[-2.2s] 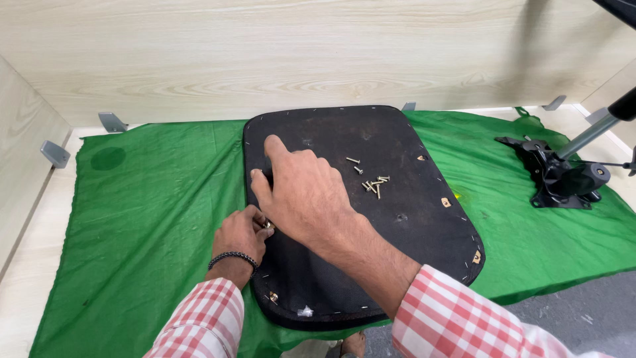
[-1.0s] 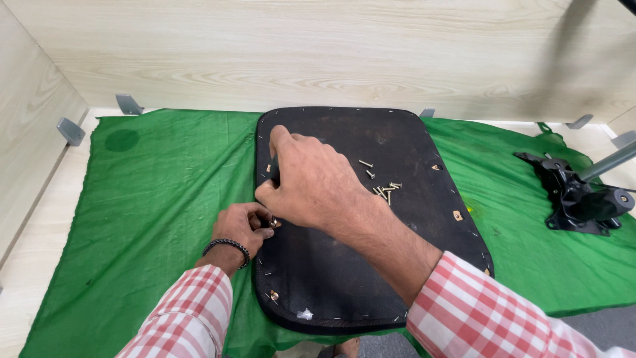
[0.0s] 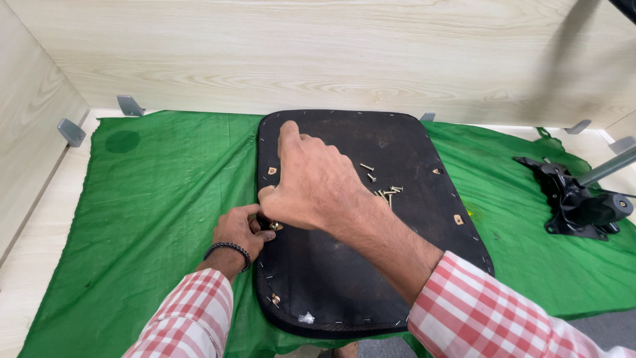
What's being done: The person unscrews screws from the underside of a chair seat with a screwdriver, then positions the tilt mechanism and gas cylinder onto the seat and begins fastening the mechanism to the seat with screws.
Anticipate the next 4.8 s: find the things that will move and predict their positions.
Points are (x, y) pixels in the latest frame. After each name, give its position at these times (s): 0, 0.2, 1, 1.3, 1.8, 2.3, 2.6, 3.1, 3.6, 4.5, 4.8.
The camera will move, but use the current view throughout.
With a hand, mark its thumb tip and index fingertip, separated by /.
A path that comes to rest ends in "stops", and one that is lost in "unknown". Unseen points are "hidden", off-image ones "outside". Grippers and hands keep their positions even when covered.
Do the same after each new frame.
black-handled screwdriver: (278, 177) (279, 189) (280, 175) (279, 171) (279, 178) (277, 171) (275, 175) (271, 170) (277, 176) (270, 186) (274, 193)
right hand: (277, 188)/(293, 157) (277, 167)/(302, 167) (275, 186)/(297, 157) (274, 179)/(292, 143) (267, 173)/(302, 159) (263, 167)/(293, 160) (270, 175)/(291, 156) (261, 172)/(291, 153) (271, 172)/(301, 153) (268, 192)/(283, 174) (276, 206)/(284, 180)

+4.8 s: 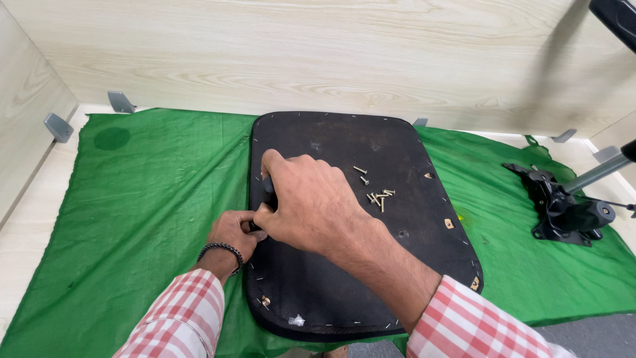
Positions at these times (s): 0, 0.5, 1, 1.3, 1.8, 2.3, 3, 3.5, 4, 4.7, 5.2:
black-handled screwdriver: (269, 196) (296, 195) (348, 192) (376, 204) (383, 194) (384, 194) (350, 220) (315, 251) (300, 266) (292, 258) (279, 268)
silver screw: hidden (275, 231) (297, 222) (331, 217) (352, 195) (359, 194) stops
left hand: (265, 238)/(264, 224) (274, 236)/(273, 226) (299, 226)/(299, 223) (332, 223)/(330, 219) (353, 200)/(352, 197) (344, 199)/(343, 188) (266, 248)/(264, 237) (262, 287)/(264, 278) (265, 296)/(265, 287) (268, 295)/(268, 285) (272, 299)/(266, 292)
right hand: (271, 209)/(280, 183) (296, 199)/(309, 176) (374, 182)/(371, 189) (390, 215)/(381, 219) (404, 209)/(393, 200) (406, 207)/(401, 200) (366, 201)/(367, 214) (319, 234)/(333, 249) (306, 243)/(327, 256) (292, 262)/(310, 252) (271, 276)/(306, 253)

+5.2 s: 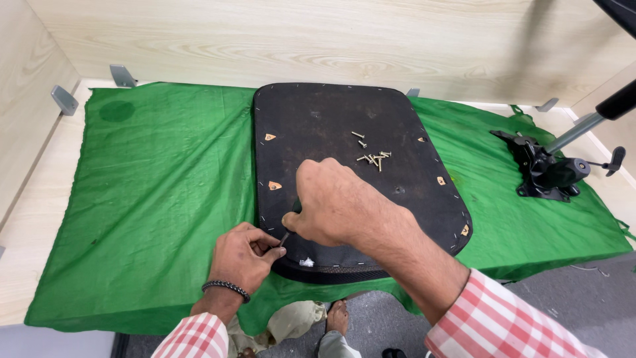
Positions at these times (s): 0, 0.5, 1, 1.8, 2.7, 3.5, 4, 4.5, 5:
black-handled screwdriver: (294, 212) (294, 211) (287, 221) (279, 216) (277, 207) (275, 198) (282, 194) (277, 192) (273, 190)
left hand: (282, 254)/(276, 248) (285, 253)/(276, 248) (284, 255)/(271, 249) (271, 252)/(280, 240) (277, 240)/(273, 235) (270, 233)/(270, 221) (279, 247)/(269, 241) (277, 238)/(273, 225) (278, 241)/(269, 229)
right hand: (287, 219)/(320, 198) (301, 222)/(302, 211) (267, 244)/(295, 216) (277, 238)/(275, 216) (272, 223)/(273, 193) (272, 217)/(264, 182) (263, 205)/(281, 177) (262, 196)/(278, 172) (268, 202)/(290, 181)

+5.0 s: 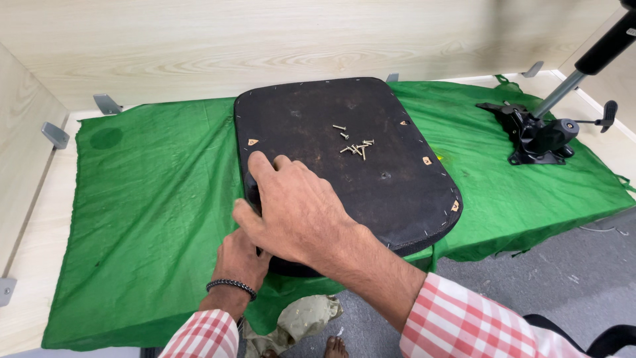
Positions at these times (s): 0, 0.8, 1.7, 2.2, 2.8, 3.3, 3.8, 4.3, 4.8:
black-handled screwdriver: (252, 194) hidden (262, 209) (260, 205) (261, 200) (262, 208) stops
left hand: (275, 243)/(265, 233) (275, 242)/(268, 220) (278, 247)/(268, 237) (275, 248)/(268, 225) (279, 252)/(265, 246) (277, 252)/(263, 245) (278, 253)/(267, 245) stops
right hand: (248, 206)/(269, 182) (257, 213)/(265, 175) (260, 214)/(276, 189) (265, 220)/(276, 188) (264, 211)/(275, 186) (261, 213)/(276, 193) (266, 214)/(282, 198) (260, 209)/(282, 192) (258, 207)/(280, 196)

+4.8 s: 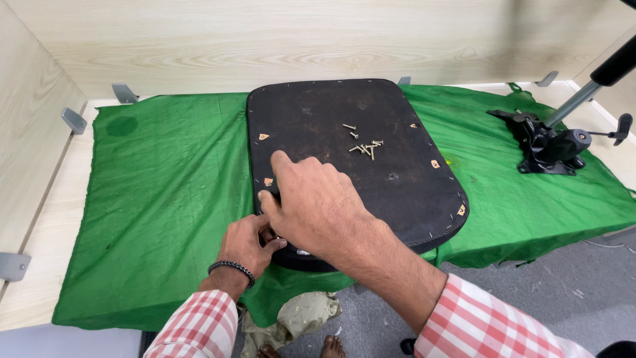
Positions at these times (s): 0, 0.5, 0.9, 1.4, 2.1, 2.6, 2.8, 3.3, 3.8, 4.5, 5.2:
right hand: (268, 198)/(290, 188) (263, 201)/(293, 189) (261, 212)/(294, 192) (261, 207)/(293, 169) (274, 198)/(297, 189) (286, 218)/(281, 184) (285, 217)/(275, 188) (275, 212)/(289, 184) (269, 210)/(292, 179) (263, 202)/(296, 178) (273, 198)/(298, 176)

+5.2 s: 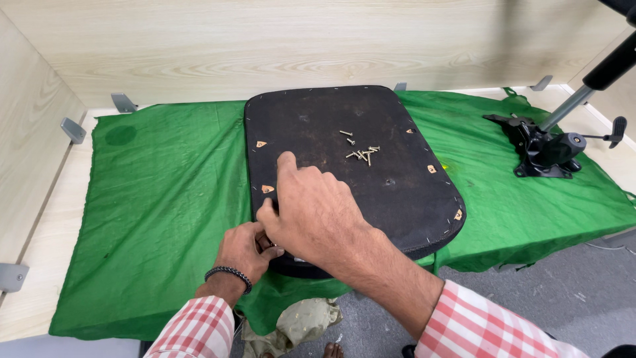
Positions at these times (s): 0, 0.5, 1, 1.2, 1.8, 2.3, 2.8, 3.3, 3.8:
right hand: (270, 204)/(294, 182) (266, 196)/(290, 187) (267, 204)/(294, 182) (267, 225)/(283, 185) (268, 231)/(286, 188) (265, 225)/(284, 183) (273, 214)/(291, 196) (269, 210)/(291, 193) (265, 199)/(288, 194)

